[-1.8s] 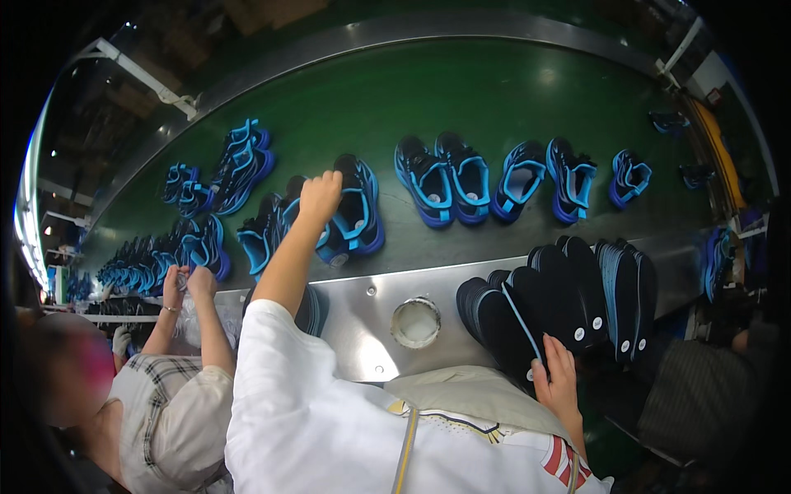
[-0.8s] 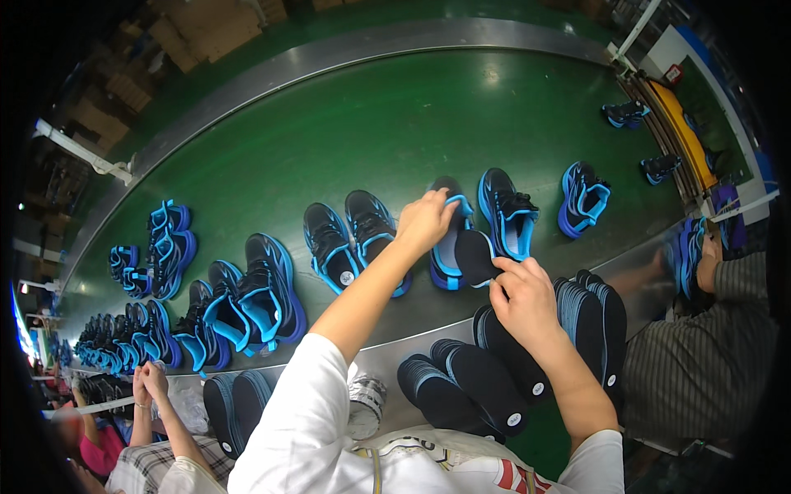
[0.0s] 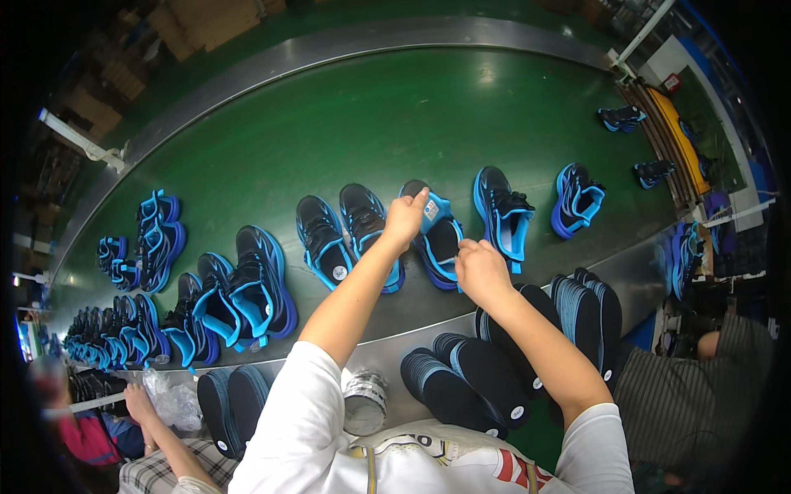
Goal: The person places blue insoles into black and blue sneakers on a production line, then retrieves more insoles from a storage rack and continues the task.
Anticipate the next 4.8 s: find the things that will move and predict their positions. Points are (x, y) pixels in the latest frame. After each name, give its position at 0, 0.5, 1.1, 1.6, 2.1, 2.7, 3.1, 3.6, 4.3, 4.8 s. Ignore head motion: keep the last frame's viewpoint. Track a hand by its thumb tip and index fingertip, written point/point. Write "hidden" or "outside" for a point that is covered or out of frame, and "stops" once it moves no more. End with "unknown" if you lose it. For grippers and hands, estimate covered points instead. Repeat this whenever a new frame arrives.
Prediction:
black and blue insole: hidden hidden hidden hidden hidden hidden (526, 358) (532, 355) (571, 274) (525, 230)
left hand: (427, 189)/(422, 213) (434, 191)/(420, 216) (436, 195)/(422, 216) (439, 198)/(425, 203) (441, 231)/(432, 210) (409, 207)/(407, 210) (466, 239)/(458, 239) (431, 271)/(428, 266) (513, 207)/(507, 187) (498, 195)/(485, 201)
right hand: (460, 262)/(460, 259) (441, 261)/(457, 245) (444, 248)/(445, 248) (457, 260)/(452, 252) (445, 274)/(457, 271) (481, 301)/(482, 273) (533, 355)/(540, 330) (537, 388)/(553, 353) (572, 279)/(569, 283) (525, 256)/(523, 256)

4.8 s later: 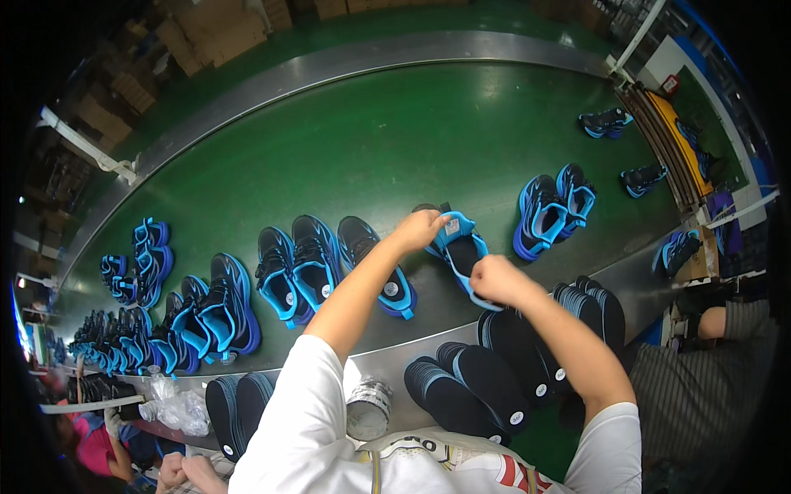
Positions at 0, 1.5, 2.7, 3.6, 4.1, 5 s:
black and blue sneaker: (456, 253) (455, 247) (452, 251) (431, 244) stops
black and blue sneaker: (539, 217) (539, 217) (539, 217) (484, 230) (484, 230) (485, 240)
black and blue insole: hidden hidden hidden (540, 365) (542, 360) (494, 243)
left hand: (448, 218)/(439, 225) (450, 216)/(446, 223) (437, 251)/(434, 247) (416, 223)/(417, 229) (455, 224)/(444, 233) (487, 211)/(476, 229)
right hand: (475, 282)/(475, 281) (471, 266)/(472, 265) (485, 309)/(481, 299) (505, 282)/(508, 261) (517, 428)/(537, 414) (500, 256)/(500, 254)

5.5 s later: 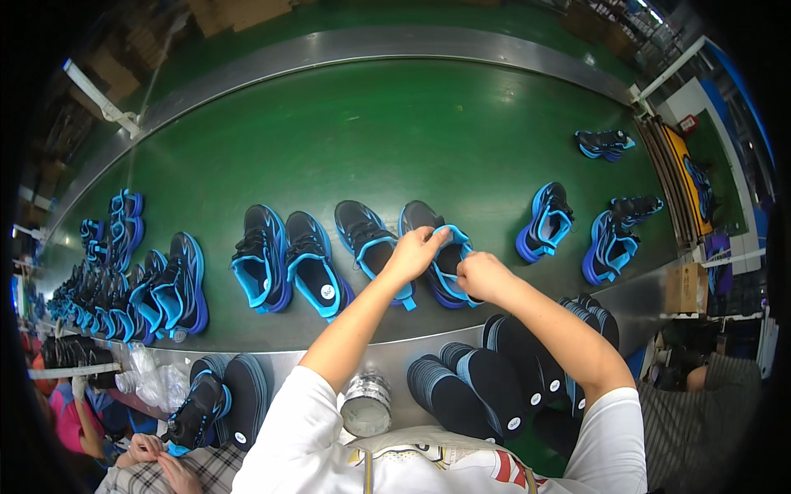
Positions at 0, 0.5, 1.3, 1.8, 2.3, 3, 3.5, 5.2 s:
black and blue sneaker: (544, 221) (544, 221) (544, 221) (544, 221) (546, 222) (493, 245) (489, 241) (485, 252)
black and blue insole: (450, 259) (448, 256) (453, 267) (459, 276) stops
black and blue insole: hidden hidden hidden hidden (523, 378) (523, 378) (539, 372) (493, 257)
left hand: (445, 231)/(435, 239) (445, 232)/(437, 238) (446, 251)/(441, 234) (442, 277)/(447, 264) (435, 246)/(428, 247) (479, 240)/(462, 252) (500, 228)/(484, 223) (494, 230)/(473, 239)
right hand: (460, 281)/(464, 280) (444, 270)/(446, 269) (446, 300)/(465, 301) (473, 331)/(474, 325) (532, 242)/(543, 239) (521, 414)/(539, 385) (539, 408)/(558, 381) (489, 275)/(489, 271)

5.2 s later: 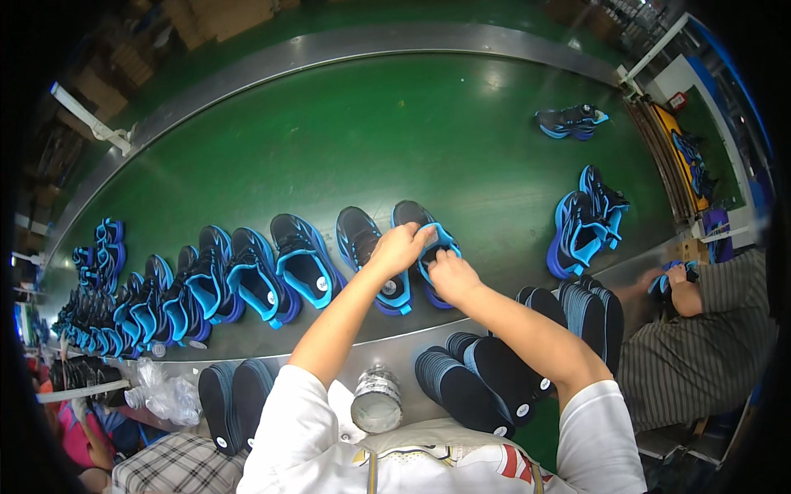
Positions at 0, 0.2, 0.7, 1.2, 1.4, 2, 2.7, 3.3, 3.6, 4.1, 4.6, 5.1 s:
black and blue sneaker: (573, 233) (573, 233) (573, 233) (573, 233) (573, 233) (573, 233) (562, 229) (509, 228) (501, 228) stops
left hand: (432, 228)/(414, 239) (430, 227)/(412, 240) (426, 230)/(410, 242) (428, 227)/(410, 230) (424, 229)/(420, 216) (432, 274)/(434, 266) (417, 234)/(416, 230) (525, 222)/(504, 199) (495, 188)/(490, 205) (503, 214)/(498, 190) (487, 329)/(480, 323) (457, 384)/(456, 370)
right hand: (436, 274)/(438, 271) (432, 266)/(434, 266) (431, 273)/(436, 269) (441, 279)/(429, 267) (436, 288)/(444, 284) (466, 322)/(464, 318) (553, 254)/(555, 252) (550, 380)/(562, 351) (550, 373)/(567, 353) (551, 368)/(564, 351) (553, 364)/(564, 348) (559, 349)/(568, 337)

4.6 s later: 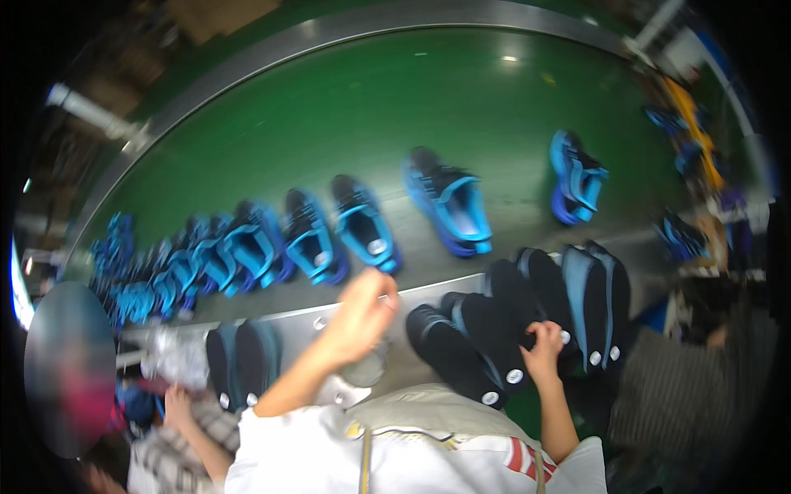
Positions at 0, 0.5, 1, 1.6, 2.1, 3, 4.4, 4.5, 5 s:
clear plastic bag of insoles: hidden hidden hidden (458, 419) (458, 419) (458, 419) (447, 434) (461, 438) (504, 476)
left hand: (398, 299)/(395, 292) (393, 356)/(389, 340) (388, 357)/(388, 350) (543, 468)/(555, 470) (542, 469)/(546, 465) (485, 446)/(486, 442) (456, 463)/(460, 457) (478, 472)/(483, 467) outside
right hand: (520, 348)/(532, 332) (533, 332)/(542, 320) (529, 341)/(540, 325) (467, 458)/(468, 457) (410, 462)/(405, 460) (400, 406)/(377, 403) (436, 400)/(412, 402) (440, 393)/(424, 392) (478, 481)/(478, 479)

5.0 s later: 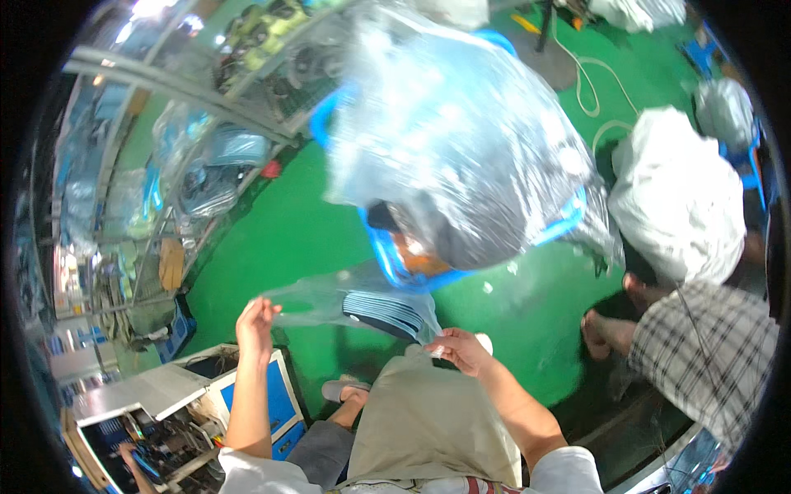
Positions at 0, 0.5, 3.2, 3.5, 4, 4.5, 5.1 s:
clear plastic bag of insoles: (374, 309) (390, 237) hidden hidden hidden hidden hidden
left hand: (259, 299)/(267, 303) (353, 196)/(354, 197) (62, 301)/(66, 297) (63, 301)/(65, 297) (62, 316)/(64, 313) (67, 306)/(68, 304) (82, 274)/(79, 272)
right hand: (439, 338)/(437, 336) (470, 284)/(465, 277) unknown

